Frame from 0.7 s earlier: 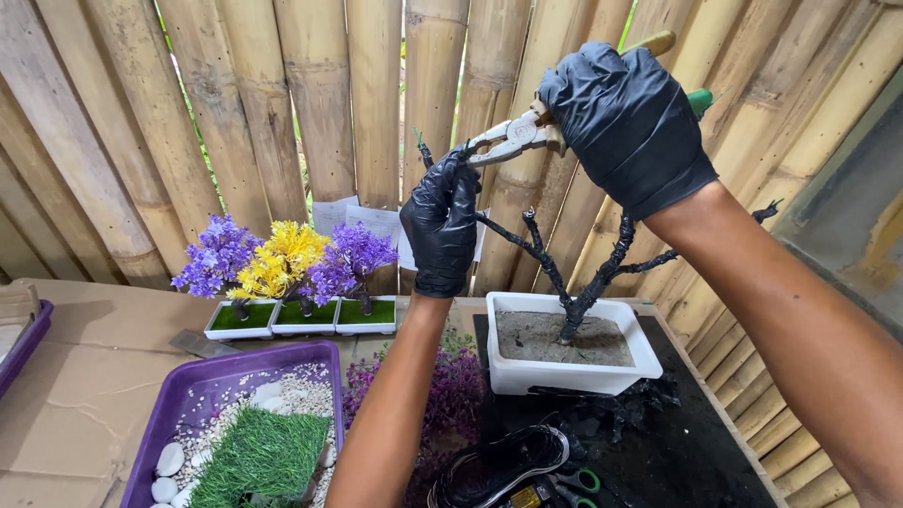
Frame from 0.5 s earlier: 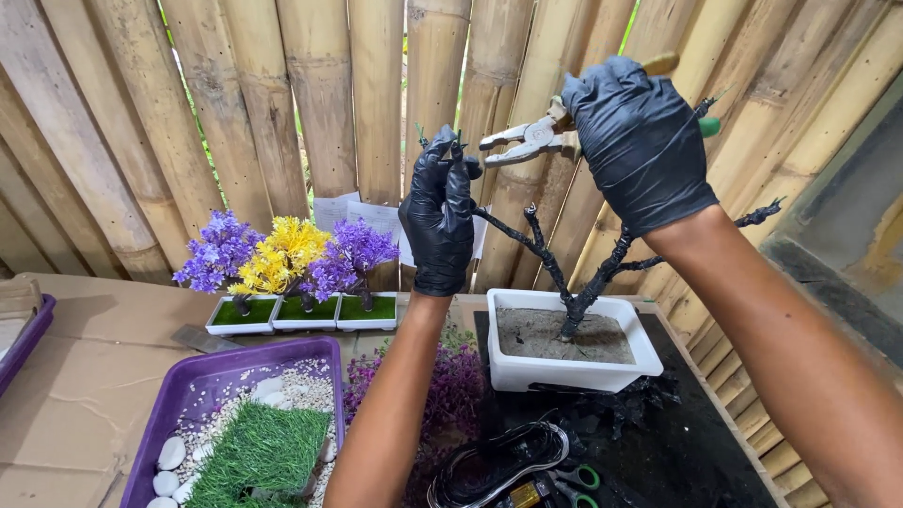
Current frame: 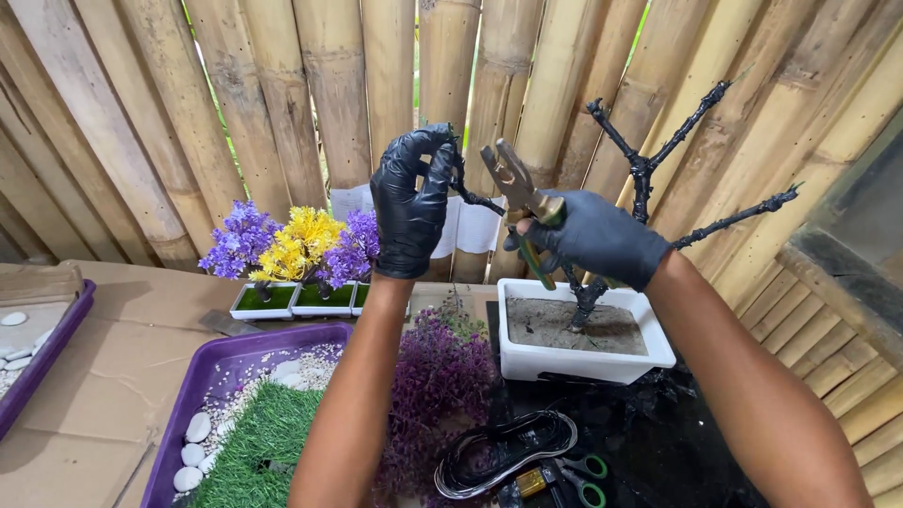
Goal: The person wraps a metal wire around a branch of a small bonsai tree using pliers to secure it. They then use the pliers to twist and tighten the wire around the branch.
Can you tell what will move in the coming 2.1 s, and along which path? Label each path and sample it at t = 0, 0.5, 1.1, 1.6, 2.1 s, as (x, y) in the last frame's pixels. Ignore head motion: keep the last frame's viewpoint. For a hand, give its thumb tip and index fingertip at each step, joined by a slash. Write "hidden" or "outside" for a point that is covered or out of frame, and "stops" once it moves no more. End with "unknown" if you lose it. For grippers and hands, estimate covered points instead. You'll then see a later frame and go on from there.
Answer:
pliers with green and yellow handles: (533, 212) (514, 244) (519, 216) (541, 183) (528, 160)
left hand: (447, 141)/(445, 132) (480, 206)/(481, 218) (470, 180)/(478, 195) (432, 181)/(438, 160) (453, 148)/(459, 125)
right hand: (509, 220)/(513, 225) (492, 252)/(487, 246) (529, 258)/(537, 237) (550, 215)/(570, 219) (521, 190)/(552, 202)

